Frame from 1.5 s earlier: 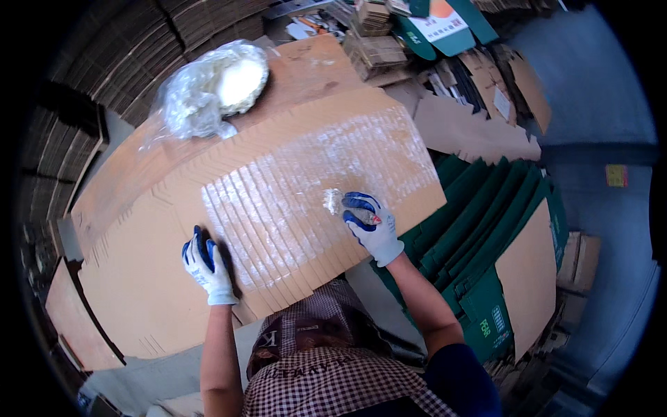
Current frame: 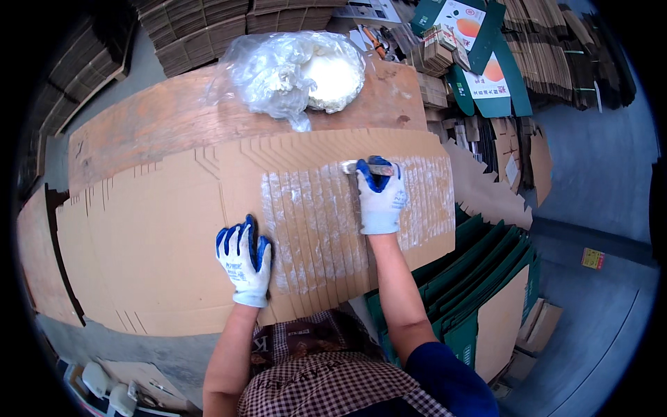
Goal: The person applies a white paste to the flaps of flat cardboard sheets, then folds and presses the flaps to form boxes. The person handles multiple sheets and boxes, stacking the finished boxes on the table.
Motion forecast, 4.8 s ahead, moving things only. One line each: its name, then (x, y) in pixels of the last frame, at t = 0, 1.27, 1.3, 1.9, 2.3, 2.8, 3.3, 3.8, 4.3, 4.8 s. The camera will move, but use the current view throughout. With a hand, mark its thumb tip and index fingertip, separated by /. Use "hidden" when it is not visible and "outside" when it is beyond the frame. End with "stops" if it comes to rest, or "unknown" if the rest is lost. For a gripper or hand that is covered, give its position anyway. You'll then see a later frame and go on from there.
paste brush: (367, 168) (305, 172) (310, 170) (313, 205) (291, 181) (287, 178) (293, 222) (302, 258) (313, 286) (357, 263)
right hand: (356, 166)/(373, 161) (299, 175)/(317, 167) (302, 173)/(319, 165) (310, 215)/(317, 196) (288, 189)/(293, 171) (285, 184)/(292, 168) (288, 235)/(294, 212) (297, 267)/(300, 248) (307, 296)/(309, 276) (351, 270)/(364, 253)

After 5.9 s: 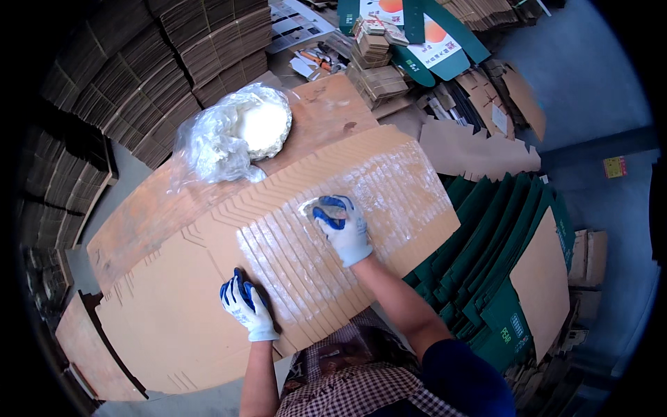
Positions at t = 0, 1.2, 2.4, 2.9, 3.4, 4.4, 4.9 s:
paste brush: (323, 210) (401, 143) (410, 140) (403, 159) (413, 226) (380, 159) (309, 122)
right hand: (317, 215)/(327, 201) (395, 154)/(406, 148) (402, 149)/(414, 143) (394, 176)/(400, 164) (411, 243)/(415, 227) (390, 168)/(389, 154) (321, 111)/(309, 113)

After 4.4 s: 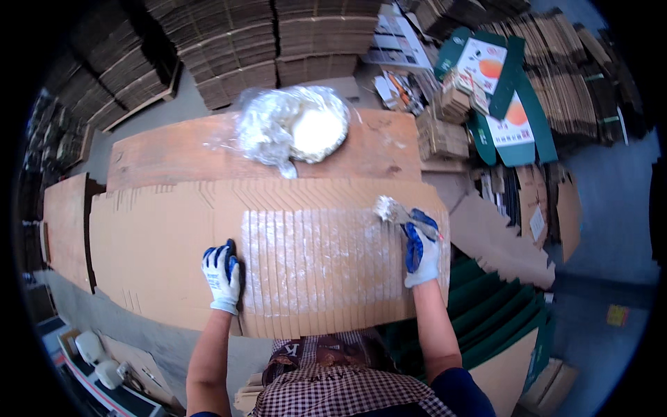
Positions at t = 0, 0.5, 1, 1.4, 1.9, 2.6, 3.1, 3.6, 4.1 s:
paste brush: (402, 217) (362, 147) (314, 181) hidden hidden hidden hidden hidden hidden
red printed cardboard box blank: (162, 253) (162, 253) (162, 253) (162, 253) (162, 253) (162, 253) (141, 239) (61, 253) (82, 261)
left hand: (234, 262)/(227, 247) (246, 262)/(237, 246) (224, 245)/(229, 230) (161, 346)/(163, 340) (190, 379)/(193, 373) (136, 342)/(140, 340) (95, 295)/(102, 296) (68, 268)/(77, 264) (79, 285)/(84, 282)
right hand: (410, 227)/(417, 214) (378, 142)/(366, 138) (262, 268)/(267, 244) (220, 272)/(231, 259) (155, 253)/(169, 244) (125, 282)/(116, 259) (109, 275)/(108, 260) (43, 295)/(40, 283) (94, 284)/(99, 284)

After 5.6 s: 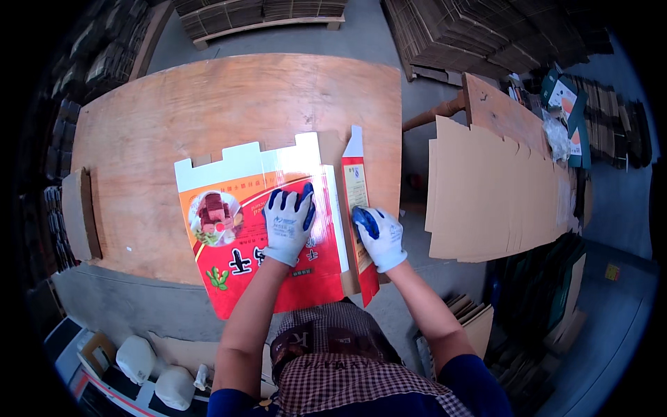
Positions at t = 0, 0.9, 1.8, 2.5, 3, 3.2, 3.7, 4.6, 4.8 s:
red printed cardboard box blank: (273, 229) (278, 227) (278, 228) (289, 208) (287, 208) (287, 208) (287, 208) hidden hidden
red printed cardboard box blank: (495, 193) (495, 193) (495, 193) (495, 193) (500, 199) (502, 198) (336, 196) (288, 208) (294, 207)
left hand: (311, 211)/(307, 199) (317, 200)/(318, 182) (312, 211)/(301, 181) (341, 223)/(342, 197) (348, 227)/(343, 197) (349, 227)/(347, 193) (320, 221)/(309, 193) (212, 233)/(199, 215) (322, 216)/(317, 187)
right hand: (357, 223)/(360, 205) (338, 185)/(336, 165) (328, 248)/(333, 225) (349, 257)/(355, 237) (431, 223)/(450, 200) (494, 238)/(507, 207) (445, 217)/(444, 190) (351, 240)/(359, 218) (356, 242)/(365, 223)

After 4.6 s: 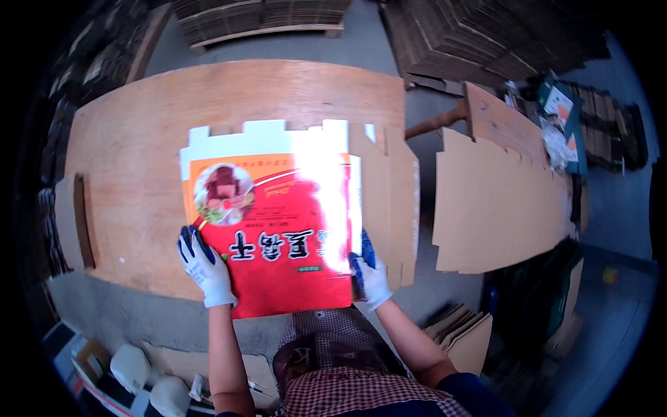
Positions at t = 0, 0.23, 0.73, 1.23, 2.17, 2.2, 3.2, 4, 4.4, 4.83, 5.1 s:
red printed cardboard box blank: (287, 221) (295, 219) (291, 217) (286, 217) (288, 217) (289, 218) (310, 218) (289, 215) (285, 216) (289, 218) (292, 219)
left hand: (208, 245)/(194, 227) (322, 230)/(317, 199) (327, 227)/(322, 198) (332, 231)/(324, 204) (337, 199)/(334, 168) (333, 198)/(329, 166) (328, 241)/(322, 209) (327, 229)/(323, 204) (337, 196)/(336, 168) (341, 195)/(332, 167) (342, 230)/(338, 194)
right hand: (351, 254)/(359, 231) (356, 256)/(365, 237) (408, 222)/(409, 207) (353, 173)/(354, 150) (336, 254)/(348, 227) (335, 260)/(347, 234) (404, 217)/(440, 200) (338, 212)/(343, 182) (339, 211)/(341, 187) (353, 289)/(355, 273) (417, 235)/(449, 210)

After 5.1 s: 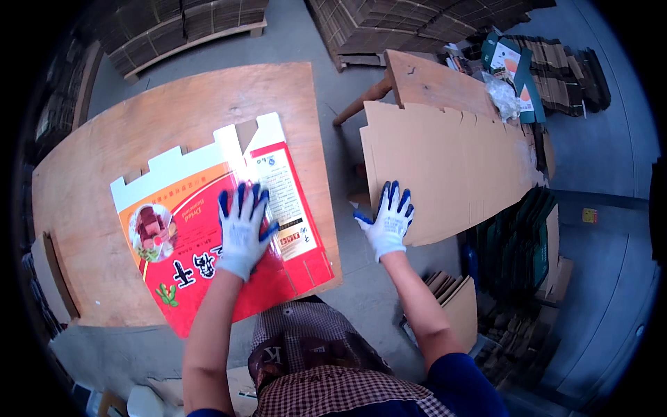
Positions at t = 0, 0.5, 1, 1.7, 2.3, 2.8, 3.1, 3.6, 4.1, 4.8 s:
red printed cardboard box blank: (221, 229) (272, 128) (272, 128) (272, 128) (272, 128) (272, 128) hidden hidden hidden hidden
red printed cardboard box blank: (450, 172) (460, 174) (278, 205) (220, 250) (220, 228) (222, 225) (211, 225) (211, 228) (212, 229) (224, 229)
left hand: (276, 228)/(263, 194) (286, 251)/(270, 209) (277, 255)/(261, 221) (180, 277)/(164, 268) (234, 240)/(214, 212) (263, 237)/(253, 205) (266, 237)/(254, 205) (267, 237)/(254, 209) (258, 215)/(246, 190) (266, 234)/(256, 202)
right hand: (359, 215)/(387, 183) (454, 203)/(464, 175) (437, 191)/(428, 170) (296, 234)/(298, 222) (280, 251)/(285, 238) (361, 203)/(361, 195) (296, 204)/(296, 179) (265, 182)/(261, 161) (264, 189)/(259, 166) (267, 277)/(271, 250)

